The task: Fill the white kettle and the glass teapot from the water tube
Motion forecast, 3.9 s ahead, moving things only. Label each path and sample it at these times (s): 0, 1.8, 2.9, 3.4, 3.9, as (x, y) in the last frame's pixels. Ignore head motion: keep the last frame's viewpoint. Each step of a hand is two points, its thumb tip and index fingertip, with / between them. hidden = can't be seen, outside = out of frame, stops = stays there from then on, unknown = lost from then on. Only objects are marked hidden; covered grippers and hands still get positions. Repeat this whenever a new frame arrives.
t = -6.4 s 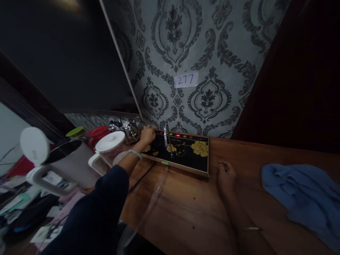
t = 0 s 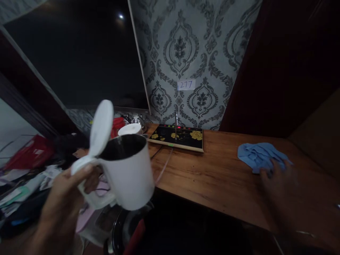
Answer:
white electric kettle: (126, 172) (190, 165) (188, 151) (190, 150) (185, 150)
left hand: (108, 163)/(102, 169) (178, 163)/(176, 152) (183, 175)/(174, 162) (186, 178)/(175, 161) (178, 172)/(172, 162)

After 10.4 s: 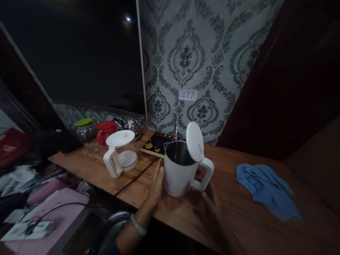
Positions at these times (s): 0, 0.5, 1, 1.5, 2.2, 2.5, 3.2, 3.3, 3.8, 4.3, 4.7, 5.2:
blue cloth: (266, 187) (266, 187) (266, 187) (266, 187) (266, 187) (267, 187) (243, 185) (243, 186) (248, 188) stops
left hand: (161, 167)/(162, 159) (169, 174)/(164, 162) (174, 185)/(163, 170) (170, 190)/(163, 177) stops
right hand: (199, 191)/(201, 178) (198, 180)/(195, 173) (198, 179)/(195, 172) (205, 182)/(200, 182) (228, 172)/(227, 167) (236, 177)/(236, 173) (228, 182)/(229, 171) (227, 178)/(232, 166) (233, 177)/(232, 171) (230, 175)/(231, 170) (230, 176)/(230, 170) (202, 181)/(198, 173)

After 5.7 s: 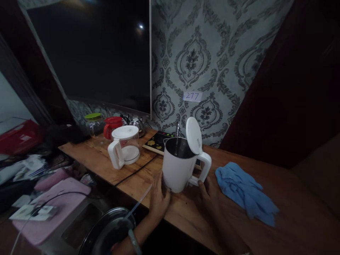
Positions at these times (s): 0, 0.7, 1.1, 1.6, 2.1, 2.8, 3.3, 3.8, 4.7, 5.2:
right hand: (198, 179)/(196, 176) (207, 176)/(206, 180) (209, 175)/(209, 186) stops

